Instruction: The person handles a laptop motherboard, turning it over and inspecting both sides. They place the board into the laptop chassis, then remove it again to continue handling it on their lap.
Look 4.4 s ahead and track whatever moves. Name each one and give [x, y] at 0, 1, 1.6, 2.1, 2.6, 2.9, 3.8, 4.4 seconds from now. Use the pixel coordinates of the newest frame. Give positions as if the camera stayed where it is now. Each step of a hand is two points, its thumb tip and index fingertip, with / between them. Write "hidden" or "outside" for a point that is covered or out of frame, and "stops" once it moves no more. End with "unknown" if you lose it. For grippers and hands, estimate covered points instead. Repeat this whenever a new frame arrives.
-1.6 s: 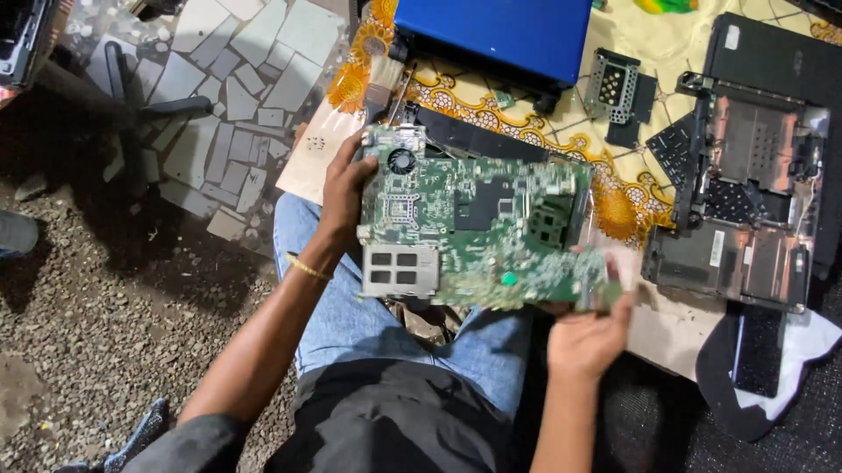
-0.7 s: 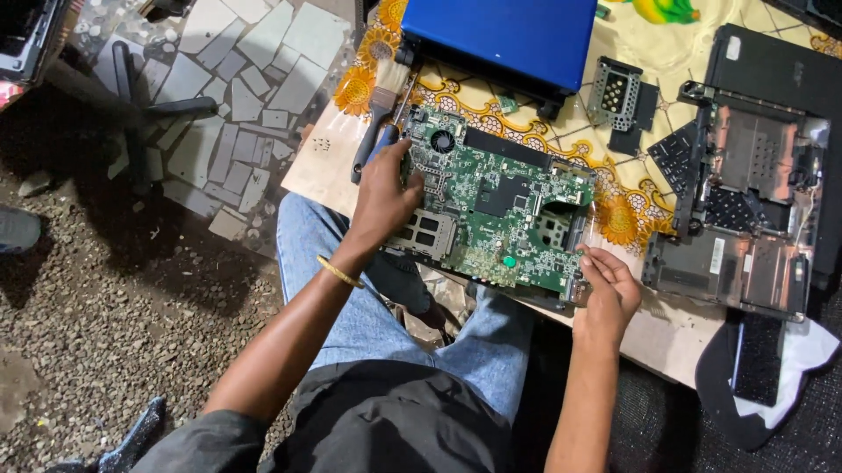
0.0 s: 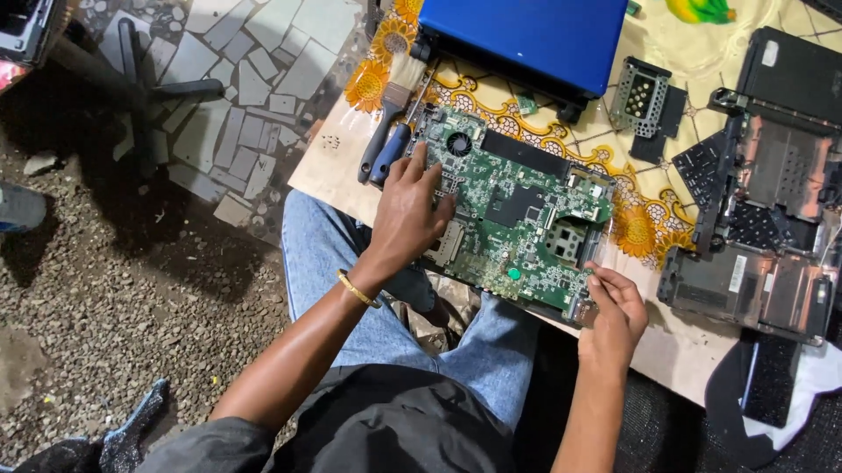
left hand: [452, 200]/[442, 177] [444, 208]/[432, 181] [438, 190]/[423, 162] [437, 199]/[425, 163] [409, 215]/[406, 186] [407, 232]/[398, 193] [417, 265]/[405, 225] [403, 222]/[392, 185]
right hand: [591, 277]/[601, 271] [588, 285]/[601, 274] [594, 279]/[605, 267] [583, 277]/[589, 267] [594, 278]/[602, 272] [620, 272]/[627, 262] [656, 260]/[646, 254] [633, 289]/[618, 283]

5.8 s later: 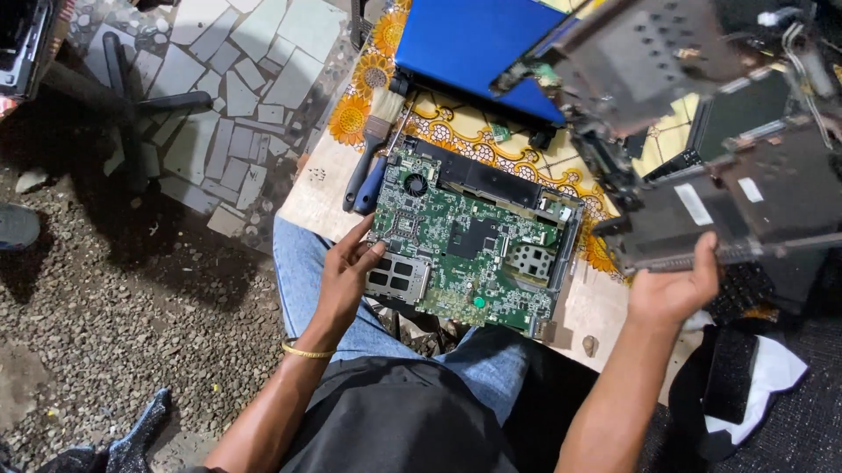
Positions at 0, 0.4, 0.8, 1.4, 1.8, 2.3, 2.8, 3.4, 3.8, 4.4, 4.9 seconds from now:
green laptop motherboard: [463, 247] [464, 244] [462, 247] [463, 252] [465, 254] [465, 257] [457, 278] stops
black laptop bottom case: [691, 125] [636, 109] [562, 106] [572, 100] [557, 141] [536, 172] [510, 217] [520, 193] [517, 195] [475, 241] [470, 239]
left hand: [381, 243]/[371, 212] [385, 240]/[374, 210] [396, 247]/[387, 214] [395, 253]/[387, 220] [393, 246]/[386, 220] [395, 234]/[389, 209] [384, 189]/[339, 136] [389, 154]/[413, 122] [382, 159]/[401, 127] [357, 255]/[375, 226] [350, 286]/[371, 244]
right hand: [709, 237]/[708, 211] [662, 210]/[681, 191] [605, 185]/[628, 170] [612, 180]/[637, 160] [598, 200]/[624, 178] [585, 236]/[607, 220] [587, 262]/[581, 229] [616, 214]/[603, 204] [612, 212]/[599, 207] [572, 281]/[594, 256] [571, 304]/[569, 291]

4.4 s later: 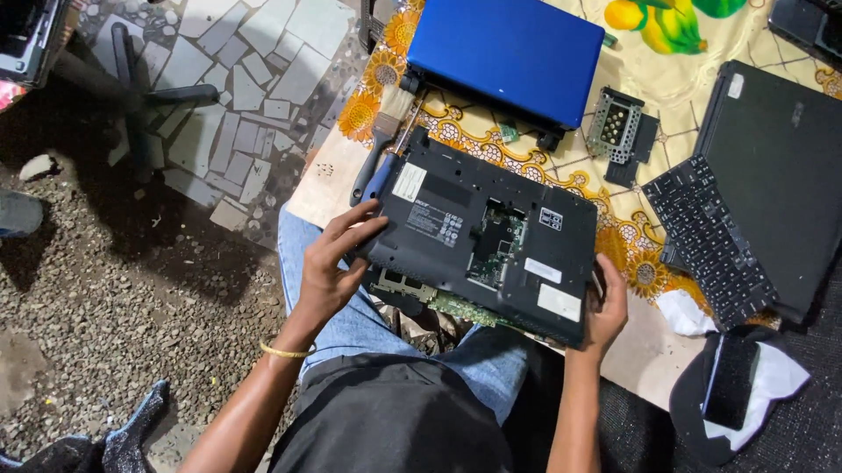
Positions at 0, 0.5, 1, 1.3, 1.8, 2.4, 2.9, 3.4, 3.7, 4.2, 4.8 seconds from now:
green laptop motherboard: [489, 263] [489, 263] [489, 263] [489, 263] [479, 246] [515, 277] stops
black laptop bottom case: [484, 236] [478, 235] [499, 219] [542, 163] [629, 75] [566, 229] [508, 295] [485, 307] [492, 311] stops
left hand: [365, 247]/[386, 218] [358, 278]/[381, 236] [385, 213]/[384, 184] [419, 134]/[408, 94] [421, 305]/[452, 268] [551, 287]/[527, 250] [503, 224]/[522, 192] [481, 220]/[490, 206] [471, 238]/[482, 236] [458, 235]/[468, 231] [448, 233]/[468, 228]
right hand: [578, 280]/[602, 256] [577, 303]/[575, 290] [660, 303]/[621, 254] [670, 218]/[663, 197] [822, 102]/[765, 172] [740, 243]/[676, 264] [656, 284]/[610, 285] [653, 283]/[607, 305] [657, 283]/[608, 303] [657, 286]/[604, 306] [655, 283]/[611, 310]

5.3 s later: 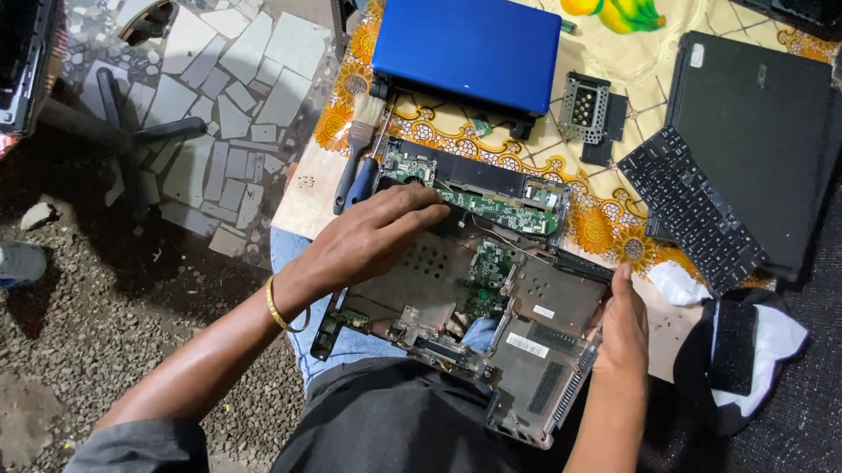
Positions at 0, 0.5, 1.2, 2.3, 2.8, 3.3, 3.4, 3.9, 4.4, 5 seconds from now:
green laptop motherboard: [487, 263] [487, 263] [487, 263] [487, 263] [487, 263] [487, 263] [487, 263] [487, 263] [487, 263] [458, 244]
black laptop bottom case: [476, 302] [477, 304] [487, 276] [479, 283] [474, 295] [472, 299] [471, 299] [476, 293] [501, 291] [666, 342]
left hand: [421, 228]/[443, 220] [423, 229]/[441, 230] [366, 214]/[382, 198] [369, 253]/[387, 235] [363, 267]/[380, 250] [362, 275]/[375, 253] [363, 272]/[376, 251] [356, 270]/[372, 252] [385, 275]/[410, 254] [376, 276]/[365, 283]
right hand: [643, 269]/[603, 280] [638, 258]/[597, 283] [627, 223]/[608, 248] [606, 250]/[610, 234] [564, 258]/[582, 251] [558, 259]/[575, 257] [554, 257]/[572, 254] [580, 265]/[598, 242] [613, 315]/[623, 309] [728, 419]/[716, 411]

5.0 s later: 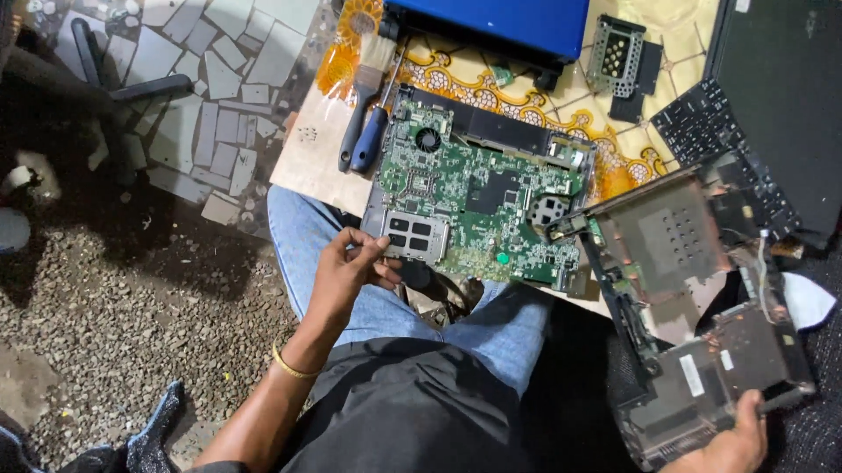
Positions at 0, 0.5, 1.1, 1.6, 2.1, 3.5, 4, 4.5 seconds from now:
green laptop motherboard: [479, 204] [484, 204] [477, 202] [462, 163] [450, 108] [463, 195] [487, 189] [471, 210]
black laptop bottom case: [691, 313] [709, 331] [729, 352] [654, 294] [595, 274] hidden hidden [812, 229]
left hand: [386, 240]/[374, 247] [403, 237]/[385, 251] [369, 233]/[356, 238] [333, 191]/[326, 200] [313, 142]/[305, 145] [359, 213]/[353, 208] [403, 221]/[397, 217] [377, 242]/[370, 239]

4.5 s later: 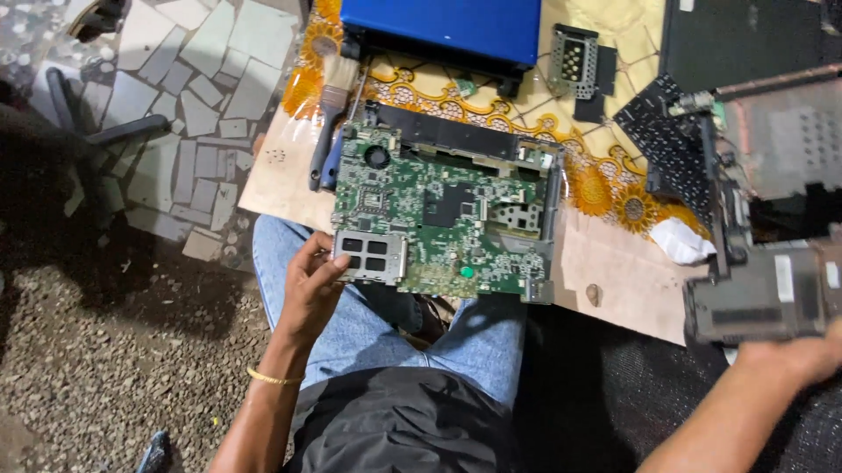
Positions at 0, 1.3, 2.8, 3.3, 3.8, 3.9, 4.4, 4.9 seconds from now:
green laptop motherboard: [439, 218] [439, 223] [371, 64] [294, 112] [334, 236] [336, 248] [349, 255] [375, 248]
black laptop bottom case: [776, 210] [728, 134] stops
left hand: [345, 258]/[339, 256] [315, 250]/[287, 182] [271, 105]/[275, 101] [280, 219]/[275, 214] [184, 273]/[229, 231] [277, 240]/[285, 218] [308, 267]/[292, 250] [350, 243]/[335, 226]
right hand: outside [559, 310]/[539, 221] [532, 153]/[553, 142] [403, 195]/[398, 198] [456, 213]/[452, 212] [451, 213]/[446, 211] [408, 163]/[415, 146] [424, 123]/[416, 103]

